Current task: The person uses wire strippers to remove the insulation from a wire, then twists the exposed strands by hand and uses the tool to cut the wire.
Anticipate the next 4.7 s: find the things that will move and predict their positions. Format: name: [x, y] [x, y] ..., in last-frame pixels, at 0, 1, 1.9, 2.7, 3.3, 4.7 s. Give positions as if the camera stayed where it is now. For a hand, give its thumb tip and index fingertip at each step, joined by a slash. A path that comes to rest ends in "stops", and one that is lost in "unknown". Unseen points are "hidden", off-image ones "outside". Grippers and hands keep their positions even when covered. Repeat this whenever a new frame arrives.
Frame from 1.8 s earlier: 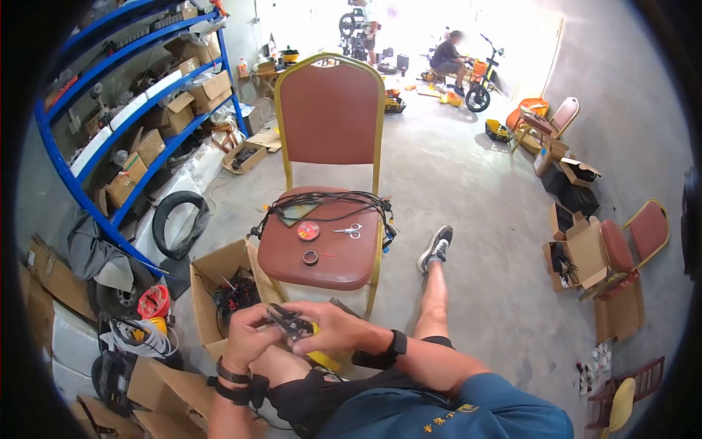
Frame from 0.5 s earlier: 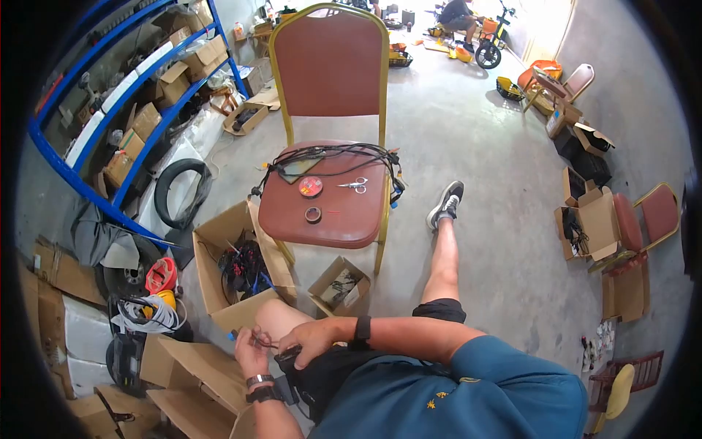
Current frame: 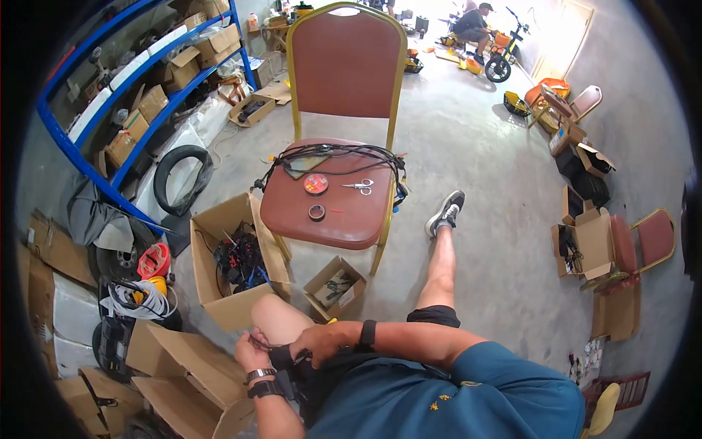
yellow-handled wire strippers: [307, 350] [322, 341] [317, 333] [349, 316] [373, 303] [383, 302]
black cable with blue connector: [264, 347] [269, 344] [268, 339] [222, 330] [258, 335] [267, 278]
left hand: [245, 332]/[250, 331] [240, 329]/[249, 330] [239, 314]/[244, 317] [231, 320]/[234, 326] [211, 312]/[216, 314] [212, 248]/[223, 242]
right hand: [318, 367]/[297, 361] [323, 367]/[308, 362] [310, 356]/[303, 351] [352, 350]/[349, 345] [376, 286]/[369, 284] [389, 271]/[364, 273]

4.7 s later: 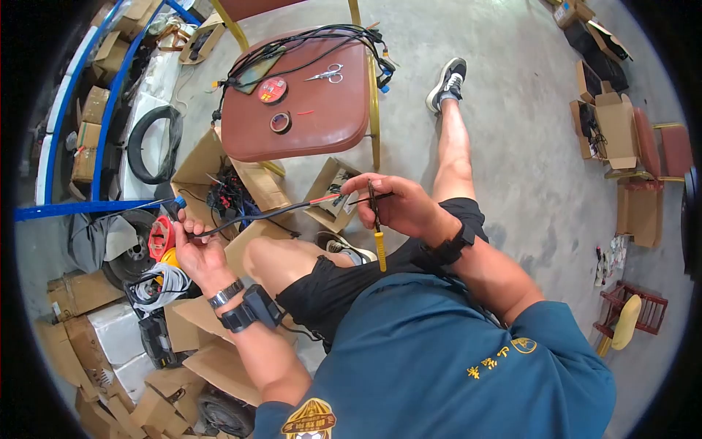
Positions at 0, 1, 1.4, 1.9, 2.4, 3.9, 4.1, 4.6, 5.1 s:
yellow-handled wire strippers: [377, 226] [401, 200] [416, 182] [400, 183] [347, 219] [304, 56] [271, 67] stops
black cable with blue connector: [250, 217] [267, 79] [308, 73] [288, 79] [288, 79] [288, 79] [288, 79] hidden hidden
left hand: [172, 223]/[180, 210] [209, 95]/[218, 91] [267, 70]/[273, 75] [361, 163]/[357, 149] [358, 228]/[347, 203] [297, 60]/[298, 44] [290, 65]/[287, 61] outside [412, 408]/[424, 409]
right hand: [377, 182]/[344, 191] [405, 160]/[377, 168] [419, 145]/[394, 153] [410, 134]/[383, 143] [351, 188]/[338, 191] [445, 154]/[439, 140] [462, 172]/[455, 160] [379, 9]/[396, 28] [172, 232]/[210, 209]

